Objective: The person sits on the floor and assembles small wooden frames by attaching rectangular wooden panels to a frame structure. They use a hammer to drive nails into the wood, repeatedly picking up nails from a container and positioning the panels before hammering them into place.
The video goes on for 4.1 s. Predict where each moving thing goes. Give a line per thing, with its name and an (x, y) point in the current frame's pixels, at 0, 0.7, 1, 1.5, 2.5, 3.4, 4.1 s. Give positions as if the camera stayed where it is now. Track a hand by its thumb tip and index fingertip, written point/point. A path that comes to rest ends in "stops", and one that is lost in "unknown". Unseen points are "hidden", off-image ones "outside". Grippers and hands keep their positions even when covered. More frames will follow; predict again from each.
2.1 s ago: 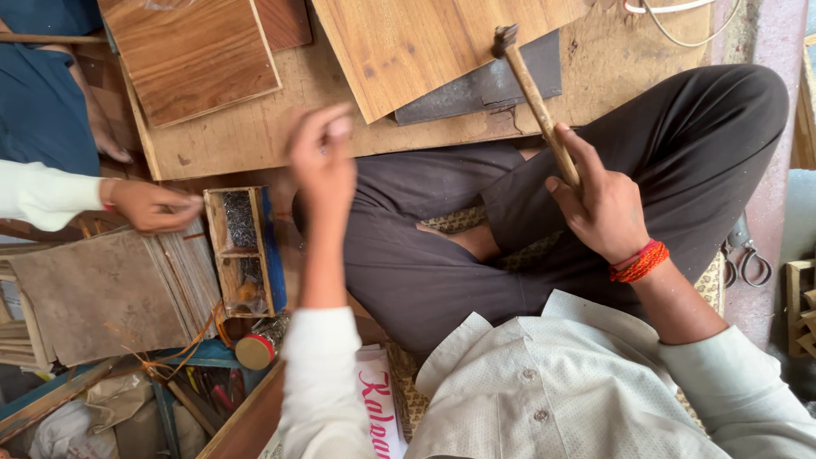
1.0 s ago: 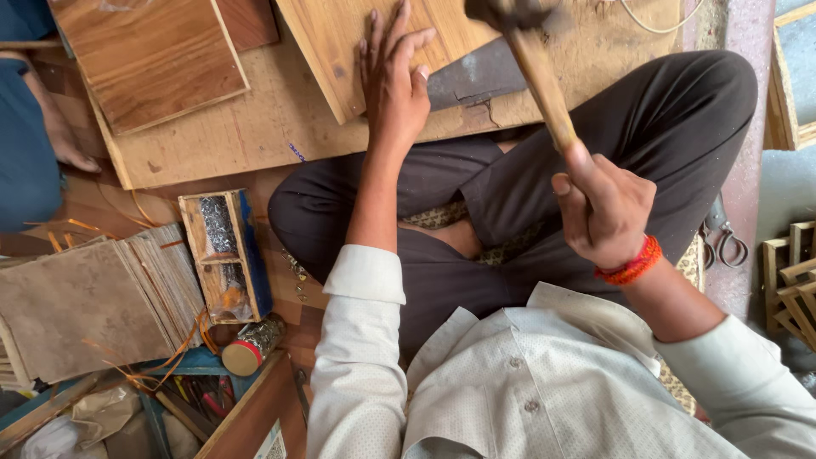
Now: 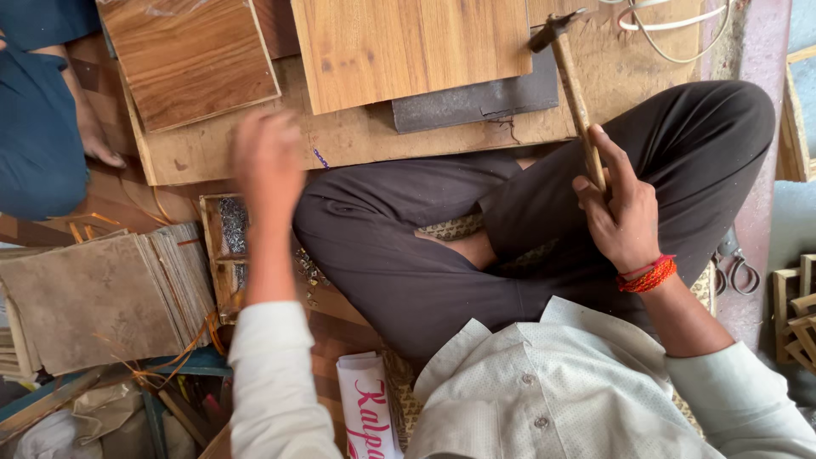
hammer with wooden handle: (574, 96) (557, 104) (559, 99) (557, 97) (581, 127) (551, 122) (585, 87)
light wood panel on frame: (411, 38) (411, 38) (411, 38) (393, 45) (393, 49) (419, 28) (423, 52)
left hand: (291, 136)/(288, 123) (233, 222)/(227, 224) (368, 106)/(369, 105) (500, 74)/(494, 72) (479, 75)/(485, 46) (395, 143)/(401, 108) (244, 231)/(241, 228)
right hand: (579, 183)/(598, 126) (570, 186)/(582, 132) (580, 186)/(587, 130) (589, 189)/(597, 140) (590, 195)/(593, 161) (575, 202)/(582, 156) (583, 150)/(599, 101)

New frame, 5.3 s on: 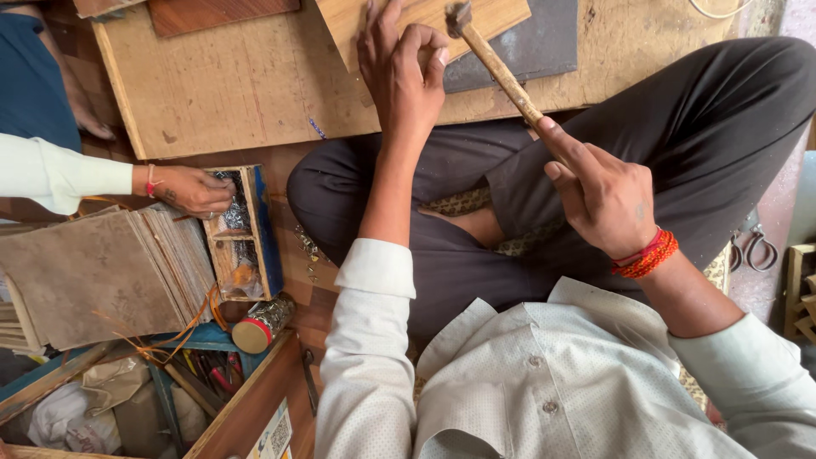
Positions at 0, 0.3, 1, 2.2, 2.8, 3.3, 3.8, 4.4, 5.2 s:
hammer with wooden handle: (502, 77) (508, 69) (531, 67) (706, 128) (786, 86) (756, 38) (767, 94) (739, 120) (701, 52)
light wood panel on frame: (414, 19) (415, 21) (416, 29) outside outside outside outside outside outside
left hand: (443, 49)/(432, 47) (445, 49)/(432, 46) (437, 67)/(414, 6) outside outside (573, 12)/outside (568, 16)/outside (587, 29)/outside (609, 48)/outside
right hand: (551, 165)/(545, 116) (553, 163)/(553, 118) (557, 159)/(559, 120) (634, 197)/(697, 154) (710, 146)/outside (687, 113)/(808, 36) (659, 79)/(744, 44) (649, 111)/(731, 87) (640, 118)/(718, 84)

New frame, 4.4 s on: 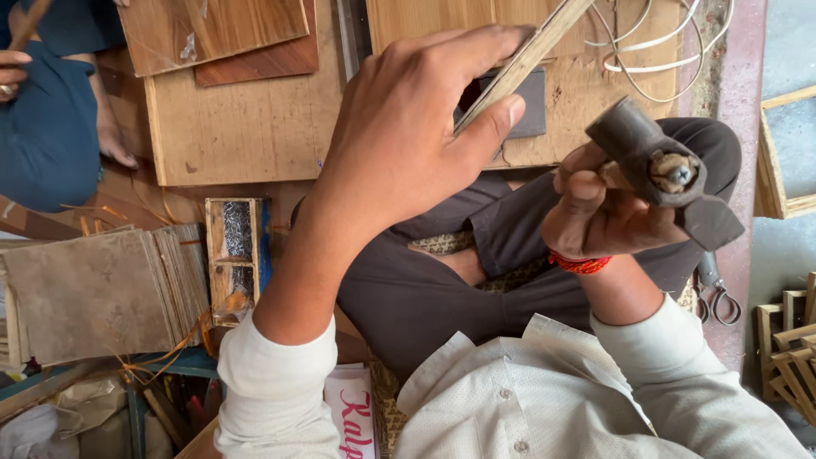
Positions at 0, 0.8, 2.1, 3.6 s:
hammer with wooden handle: (648, 172) (614, 121) (535, 129) (509, 135)
light wood panel on frame: (525, 61) (553, 63) (432, 56) (432, 35)
left hand: (518, 98)/(514, 29) (534, 111)/(535, 56) (450, 144)/(450, 121) (268, 143)/(262, 128)
right hand: (584, 163)/(638, 147) (577, 168)/(627, 144) (539, 163)/(545, 111) (512, 163)/(508, 114)

